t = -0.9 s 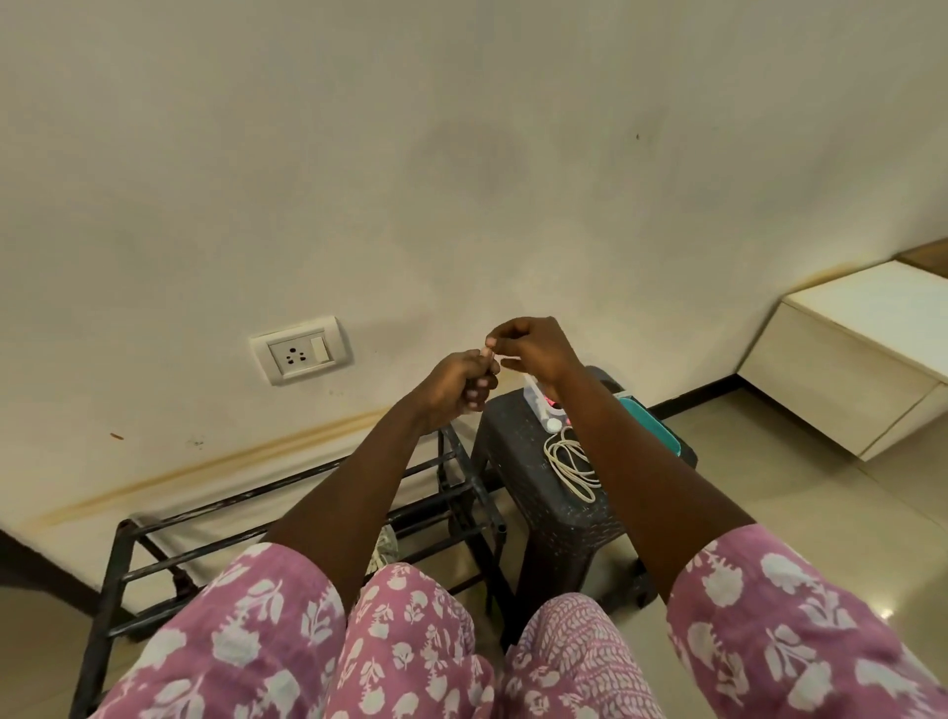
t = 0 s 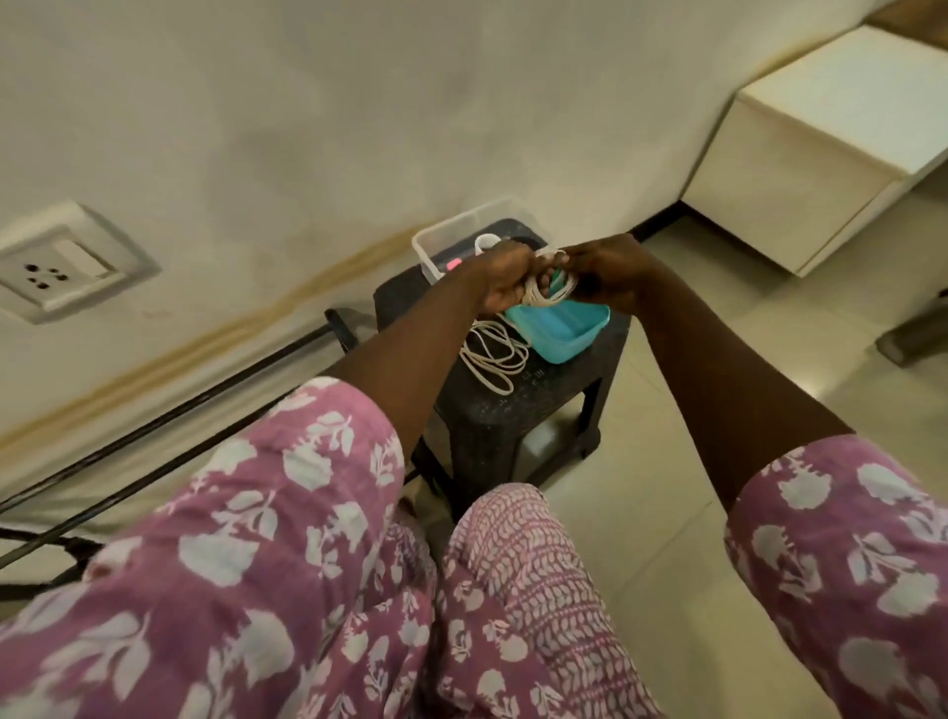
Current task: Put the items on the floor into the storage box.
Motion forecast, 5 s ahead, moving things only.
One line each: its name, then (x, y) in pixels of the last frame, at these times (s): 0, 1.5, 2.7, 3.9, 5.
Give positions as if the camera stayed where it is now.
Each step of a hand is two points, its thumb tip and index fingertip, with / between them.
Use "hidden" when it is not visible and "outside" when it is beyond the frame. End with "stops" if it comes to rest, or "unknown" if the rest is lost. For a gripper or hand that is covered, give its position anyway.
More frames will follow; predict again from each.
white cable: (548, 282) (565, 327) (565, 327) hidden hidden
white cable: (493, 354) (481, 336) (442, 375) (243, 380) (303, 329)
left hand: (541, 268)/(559, 269) (450, 345)/(469, 321) (278, 141)/(270, 132) (12, 49)/(15, 3) (107, 88)/(140, 75)
right hand: (563, 265)/(551, 261) (496, 354)/(492, 347) (347, 247)/(343, 264) (104, 212)/(103, 229) (163, 177)/(144, 188)

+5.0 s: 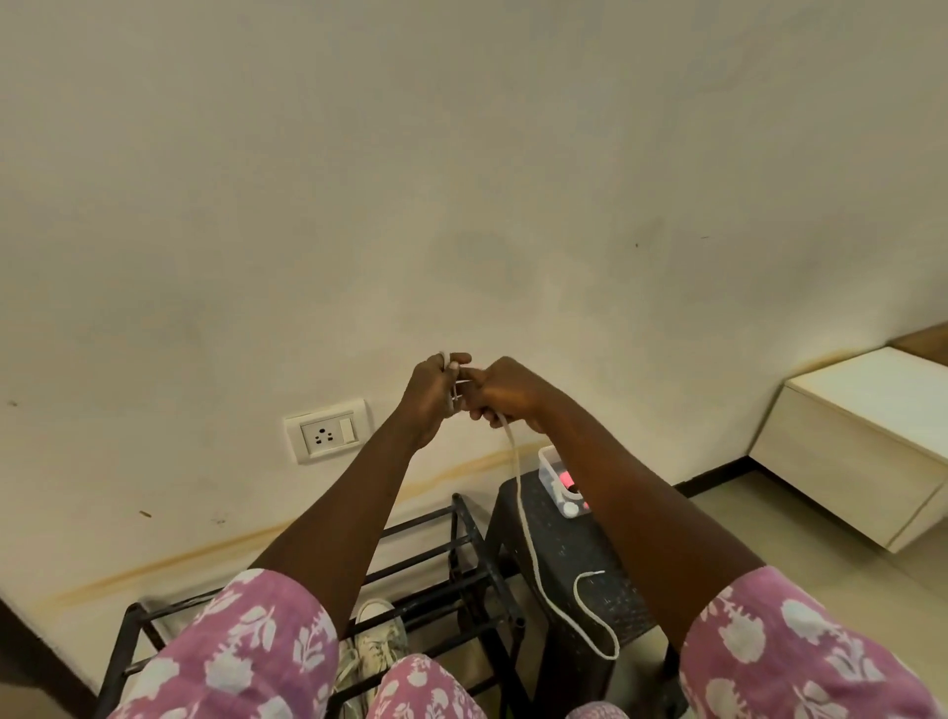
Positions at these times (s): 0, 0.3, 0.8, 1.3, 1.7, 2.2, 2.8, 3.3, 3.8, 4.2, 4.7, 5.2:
white cable: (520, 497) (509, 443) (474, 411) (485, 391) (480, 399) (470, 403) (465, 382) (473, 414) (488, 412) (507, 424) (605, 471) (646, 514)
left hand: (453, 366)/(472, 364) (473, 375)/(487, 403) (446, 344)/(462, 341) (475, 356)/(497, 398) (469, 353)/(485, 350) (467, 371)/(491, 398) (458, 348)/(467, 340) (480, 357)/(503, 400) (491, 380)/(487, 398) (503, 393)/(497, 407) (595, 467)/(607, 472) (631, 499)/(626, 497)
right hand: (474, 408)/(470, 413) (492, 356)/(482, 348) (471, 419)/(463, 423) (491, 371)/(478, 367) (479, 399)/(472, 402) (487, 394)/(482, 399) (473, 405)/(467, 411) (494, 389)/(483, 385) (496, 383)/(490, 378) (511, 408)/(505, 408) (618, 463)/(616, 463) (665, 504)/(672, 507)

